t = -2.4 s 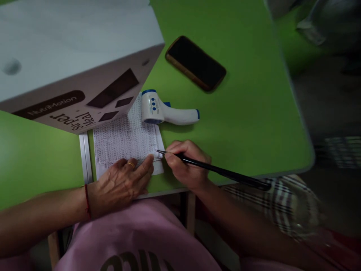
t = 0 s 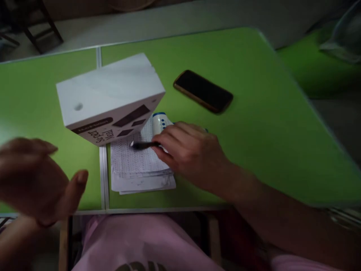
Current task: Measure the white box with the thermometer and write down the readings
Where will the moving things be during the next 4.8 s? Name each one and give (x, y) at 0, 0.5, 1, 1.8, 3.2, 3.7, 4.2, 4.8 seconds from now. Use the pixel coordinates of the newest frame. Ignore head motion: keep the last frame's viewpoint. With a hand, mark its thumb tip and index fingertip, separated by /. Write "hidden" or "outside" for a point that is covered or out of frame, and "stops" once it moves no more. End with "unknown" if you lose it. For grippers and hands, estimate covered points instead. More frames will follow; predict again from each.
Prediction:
white NutriMotion box: (112, 99) (118, 105) (120, 121) (126, 121) (127, 119) (111, 99) (116, 100) (109, 93)
white and blue infrared thermometer: (162, 123) (162, 123) (175, 173) (141, 173) (152, 173) (170, 134) (176, 130) (176, 130)
black pen: (148, 145) (134, 159) (134, 159) (134, 159) (134, 159) (134, 159) (134, 156) (247, 190)
left hand: (91, 172)/(68, 140) (109, 142)/(107, 130) (112, 147)/(107, 132) (114, 149)/(111, 132) (111, 148)/(109, 136) (104, 141)/(93, 125) (97, 144)/(82, 124) (156, 196)/(158, 177)
right hand: (155, 145)/(155, 150) (160, 146)/(163, 129) (166, 186)/(151, 171) (130, 180)/(128, 172) (149, 184)/(148, 177) (169, 140)/(168, 128) (151, 156)/(150, 159) (188, 168)/(191, 167)

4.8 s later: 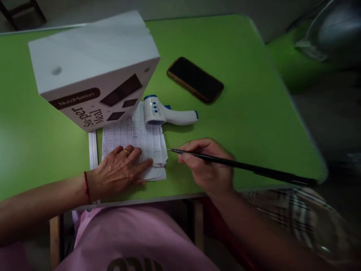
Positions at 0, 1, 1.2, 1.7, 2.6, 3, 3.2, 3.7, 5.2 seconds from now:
black pen: (234, 164) (203, 174) (203, 174) (205, 174) (208, 174) (207, 176) (212, 174) (210, 176) (157, 138)
left hand: (146, 182)/(148, 163) (147, 180)/(152, 162) (147, 180)/(152, 162) (146, 180)/(152, 162) (145, 179)/(151, 162) (146, 180)/(152, 163) (145, 179)/(151, 163) (146, 179)/(152, 162) (154, 203)/(145, 194)
right hand: (177, 151)/(180, 151) (163, 160)/(166, 168) (163, 160)/(166, 168) (164, 159)/(168, 166) (166, 159)/(169, 167) (165, 160)/(169, 168) (167, 159)/(171, 166) (166, 159)/(171, 166) (165, 135)/(157, 139)

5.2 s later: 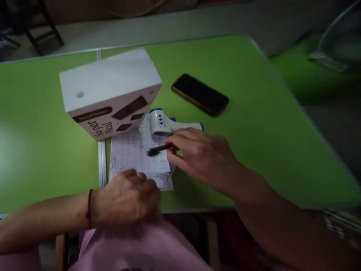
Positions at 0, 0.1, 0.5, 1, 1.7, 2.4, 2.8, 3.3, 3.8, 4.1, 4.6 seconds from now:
white NutriMotion box: (110, 92) (110, 92) (116, 100) (120, 106) (133, 113) (131, 113) (131, 113) (130, 113) (109, 98) (109, 95) (104, 93)
white and blue infrared thermometer: (171, 125) (171, 125) (171, 125) (160, 138) (142, 160) (142, 159) (144, 159) (147, 155) (169, 129) (170, 128) (177, 125)
black pen: (164, 148) (140, 146) (138, 152) (138, 152) (138, 152) (138, 152) (138, 152) (138, 152) (138, 152) (138, 152) (146, 144)
left hand: (162, 212)/(153, 202) (169, 258)/(158, 237) unknown
right hand: (171, 145)/(164, 149) (162, 145)/(157, 150) (167, 137)/(163, 124) unknown

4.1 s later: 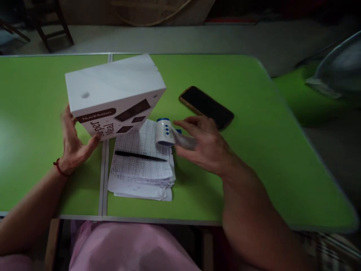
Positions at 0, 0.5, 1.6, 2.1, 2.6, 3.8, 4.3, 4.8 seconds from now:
white NutriMotion box: (115, 96) (108, 92) stops
white and blue infrared thermometer: (174, 136) (181, 134) stops
black pen: (140, 156) (147, 150) (225, 199) (224, 199) (226, 197) (225, 199) (232, 198) (229, 199)
left hand: (101, 135)/(89, 116) (145, 200)/(152, 182) (161, 203)/(165, 178) stops
right hand: (171, 143)/(168, 129) (162, 155)/(162, 159) (177, 177)/(181, 182) (175, 177)/(180, 182) (177, 177)/(182, 182) (178, 176)/(183, 183) (183, 175)/(188, 182) (180, 176)/(186, 182)

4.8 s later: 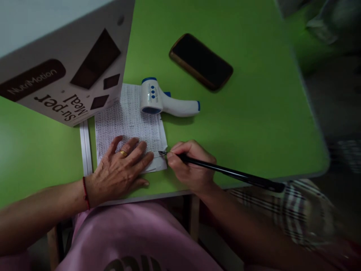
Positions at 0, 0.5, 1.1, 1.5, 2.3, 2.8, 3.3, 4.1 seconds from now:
white NutriMotion box: (67, 57) (67, 57) (67, 57) (67, 57) (61, 65) (58, 69) (53, 67) (36, 57)
white and blue infrared thermometer: (166, 102) (166, 102) (166, 102) (166, 102) (152, 103) (182, 95) (188, 94) (255, 108)
black pen: (218, 169) (221, 168) (217, 168) (219, 170) (143, 138) (143, 138) (143, 138) (175, 113)
right hand: (166, 152)/(173, 157) (168, 151)/(175, 158) (166, 152)/(172, 157) (177, 140)/(176, 141) (148, 117)/(149, 99) (182, 106)/(179, 91) (183, 104)/(174, 97) (186, 123)/(191, 128)

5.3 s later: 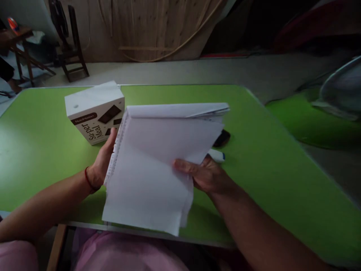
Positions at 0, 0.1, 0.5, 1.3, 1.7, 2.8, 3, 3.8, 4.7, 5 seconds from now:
white NutriMotion box: (96, 111) (96, 111) (96, 111) (96, 111) (96, 111) (96, 113) (103, 116) (117, 124) stops
white and blue infrared thermometer: (215, 155) (215, 155) (215, 155) (215, 155) (215, 155) (186, 143) (190, 135) (124, 159) (125, 161) (126, 162)
black pen: hidden hidden (168, 151) (181, 151) (190, 153) (170, 177) stops
stack of paper sheets: (157, 166) (163, 167) (143, 192) (151, 195) (147, 197) stops
right hand: (169, 160)/(162, 152) (170, 156)/(162, 150) (160, 163)/(164, 167) (178, 151)/(175, 146) (184, 150)/(186, 134) (181, 149)/(188, 145) (179, 137)/(180, 134) (112, 166)/(117, 170) stops

